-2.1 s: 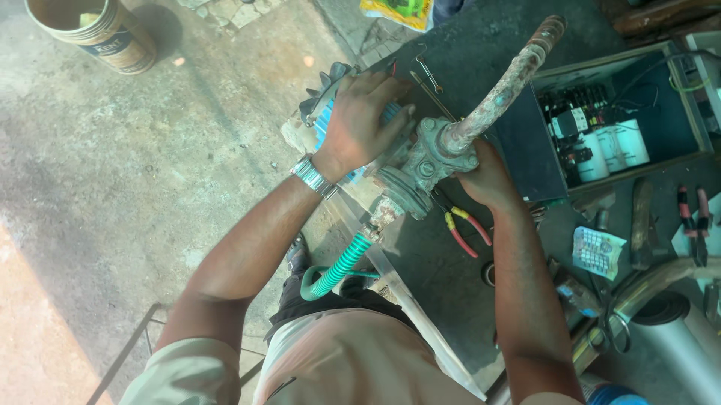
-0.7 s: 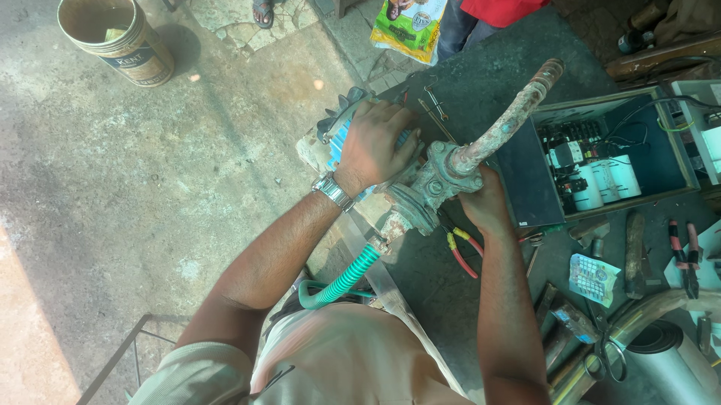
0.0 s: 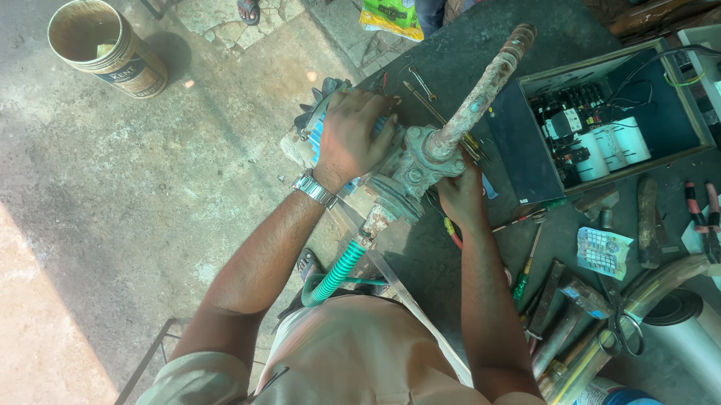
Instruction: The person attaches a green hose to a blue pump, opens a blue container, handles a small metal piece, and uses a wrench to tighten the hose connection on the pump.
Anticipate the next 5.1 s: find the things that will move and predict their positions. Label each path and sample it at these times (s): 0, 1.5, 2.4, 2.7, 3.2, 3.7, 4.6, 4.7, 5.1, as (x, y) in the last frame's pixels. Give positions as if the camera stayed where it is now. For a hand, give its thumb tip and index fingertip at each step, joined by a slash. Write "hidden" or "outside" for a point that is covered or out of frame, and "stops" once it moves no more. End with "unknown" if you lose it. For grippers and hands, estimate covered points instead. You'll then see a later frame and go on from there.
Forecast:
blue and grey water pump with rusty pipe: (397, 160) (389, 160) (399, 161) (403, 156) (410, 138) (419, 143) (424, 94) (429, 95) (432, 93)
green ribbed hose: (336, 275) (336, 275) (336, 275) (336, 275) (336, 275) (346, 271) (412, 208) (415, 216) (415, 216)
small silver open-ended wrench: (422, 84) (422, 84) (422, 84) (432, 84) (441, 222) hidden hidden hidden (444, 224)
left hand: (392, 122)/(393, 105) (390, 120)/(390, 108) (392, 127)/(396, 111) (396, 125)/(395, 111) (404, 134)/(407, 112) (389, 174)/(423, 105) (420, 126)/(433, 62) (425, 124)/(438, 58) (432, 110)/(429, 65)
right hand: (434, 169)/(435, 141) (436, 171)/(429, 144) (421, 104)/(430, 93) (432, 92)/(438, 88) (460, 209)/(452, 204) (346, 252)/(348, 240) (439, 172)/(410, 157) (445, 178)/(426, 165) (427, 222)/(436, 218)

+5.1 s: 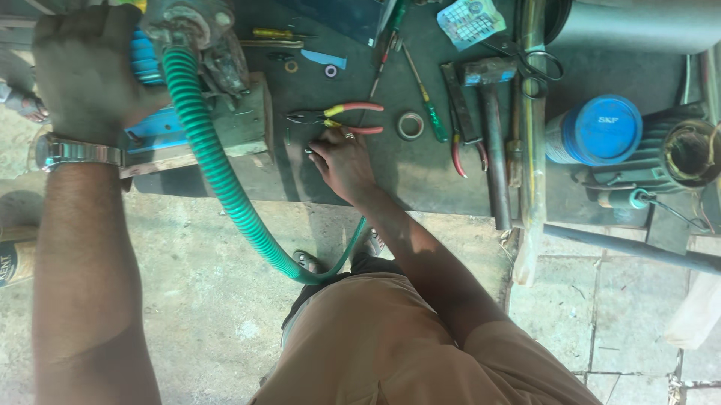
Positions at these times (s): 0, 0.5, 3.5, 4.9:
blue and grey water pump with rusty pipe: (163, 62) (156, 68) (181, 66) (167, 59)
small silver open-ended wrench: (314, 151) (311, 168) stops
flat dark metal bar: (457, 101) (442, 93) (293, 56) (313, 78)
left hand: (183, 78)/(126, 42) (182, 89)/(114, 32) (198, 87)/(122, 25) (185, 81)/(120, 18)
right hand: (311, 159)/(313, 148) (439, 116)/(454, 99) (337, 35)/(321, 45) (326, 58)/(324, 54)

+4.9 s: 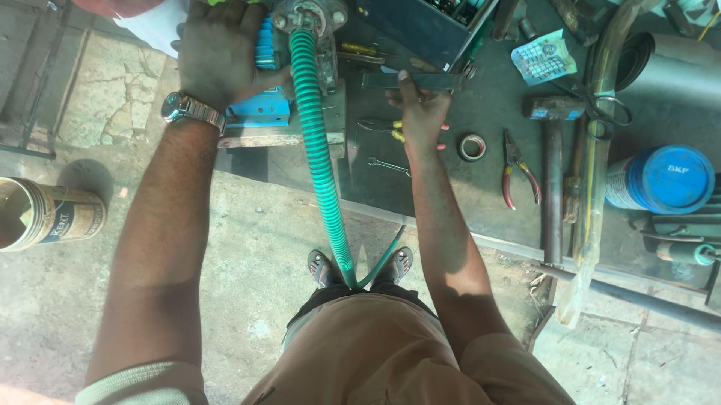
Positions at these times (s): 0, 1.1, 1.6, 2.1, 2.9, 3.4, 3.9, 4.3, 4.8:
small silver open-ended wrench: (390, 166) (390, 166) (390, 166) (390, 166) (380, 160) (387, 132) (345, 55) (331, 85) (337, 90)
flat dark metal bar: (415, 81) (436, 124) (430, 117) stops
left hand: (292, 71)/(255, 12) (293, 70)/(255, 22) (292, 76)/(253, 33) (293, 74)/(257, 19) (294, 70)/(255, 19) (287, 75)/(253, 29) (297, 79)/(258, 17) stops
right hand: (415, 70)/(412, 66) (433, 108)/(445, 111) (335, 92)/(339, 89) (335, 90)/(340, 85) (393, 172)/(390, 157) (388, 125)/(386, 129) (361, 68)/(361, 49) (340, 88)/(341, 82) (338, 93)/(341, 87)

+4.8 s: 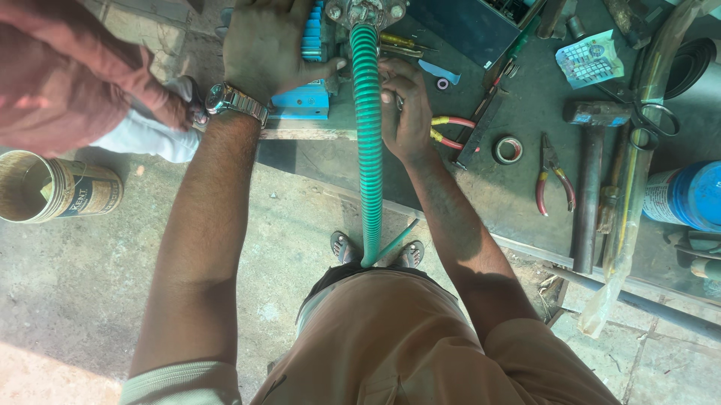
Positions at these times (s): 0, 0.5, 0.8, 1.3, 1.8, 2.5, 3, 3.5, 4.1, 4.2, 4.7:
small silver open-ended wrench: (394, 90) (392, 92) (406, 47) (394, 40) (385, 71) (382, 84) (388, 80) stops
right hand: (382, 88)/(385, 82) (380, 86)/(383, 79) (417, 36)/(406, 35) (403, 30)/(396, 45) (388, 70)/(377, 86) (383, 87)/(377, 80) (389, 81)/(377, 77) (390, 82)/(374, 79) (387, 77)/(372, 75) (388, 77)/(373, 75) (390, 76)/(376, 70)

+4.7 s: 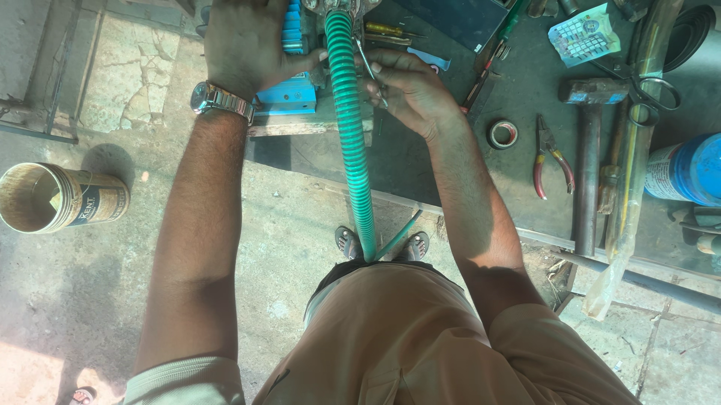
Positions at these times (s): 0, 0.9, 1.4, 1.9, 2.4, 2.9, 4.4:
small silver open-ended wrench: (370, 70) (380, 74) (382, 11) (382, 68) (366, 47) hidden (378, 52)
right hand: (376, 67)/(361, 62) (384, 77)/(370, 53) outside/(393, 3) (391, 58)/(390, 55) (355, 47)/(357, 36) (355, 47)/(359, 28) (385, 60)/(383, 58)

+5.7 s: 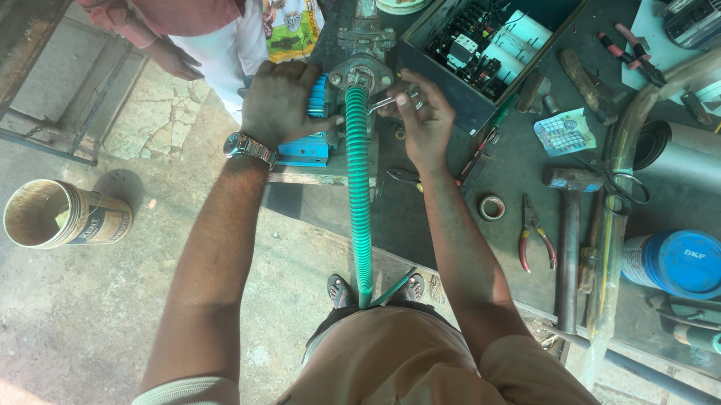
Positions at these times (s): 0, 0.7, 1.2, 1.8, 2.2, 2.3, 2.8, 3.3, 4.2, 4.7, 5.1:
small silver open-ended wrench: (392, 99) (395, 95) (392, 97) (389, 89) (386, 91) (385, 91) (393, 108) (393, 123) (381, 140) stops
right hand: (400, 95)/(404, 70) (413, 80)/(408, 73) (404, 82)/(400, 79) (402, 67)/(399, 66) (396, 63)/(390, 68) (397, 67)/(390, 73) (407, 90)/(404, 101) (394, 127)/(395, 116) (372, 135)/(380, 134) (366, 140)/(381, 135) (366, 137)/(379, 126)

